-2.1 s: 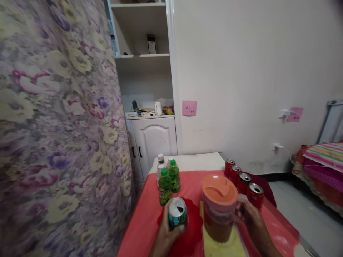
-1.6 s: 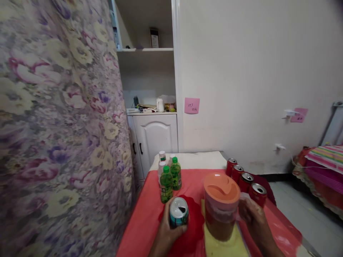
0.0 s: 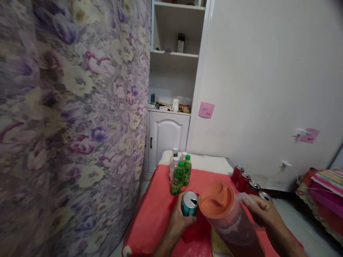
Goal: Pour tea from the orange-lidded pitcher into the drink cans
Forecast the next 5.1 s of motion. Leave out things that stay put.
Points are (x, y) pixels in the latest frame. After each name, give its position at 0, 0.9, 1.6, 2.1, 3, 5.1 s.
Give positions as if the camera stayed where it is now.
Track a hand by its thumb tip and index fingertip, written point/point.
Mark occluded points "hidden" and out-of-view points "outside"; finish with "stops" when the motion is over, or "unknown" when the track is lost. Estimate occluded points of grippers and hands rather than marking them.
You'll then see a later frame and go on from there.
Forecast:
orange-lidded pitcher: (229, 220) (228, 215) (230, 217) (230, 217) (235, 215) (238, 215)
right hand: (242, 199)/(254, 213) (233, 191)/(248, 203) (232, 191)/(248, 201) (231, 190)/(247, 201) (235, 187)/(246, 199) (236, 186)/(246, 198)

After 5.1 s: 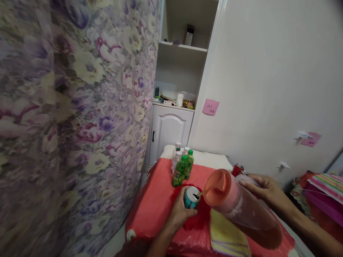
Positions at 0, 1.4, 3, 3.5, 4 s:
orange-lidded pitcher: (240, 207) (240, 208) (240, 208) (231, 209) (222, 209)
right hand: (240, 181)/(248, 192) (240, 181)/(253, 193) (237, 181)/(250, 193) (238, 187)/(247, 198) (235, 192)/(245, 204)

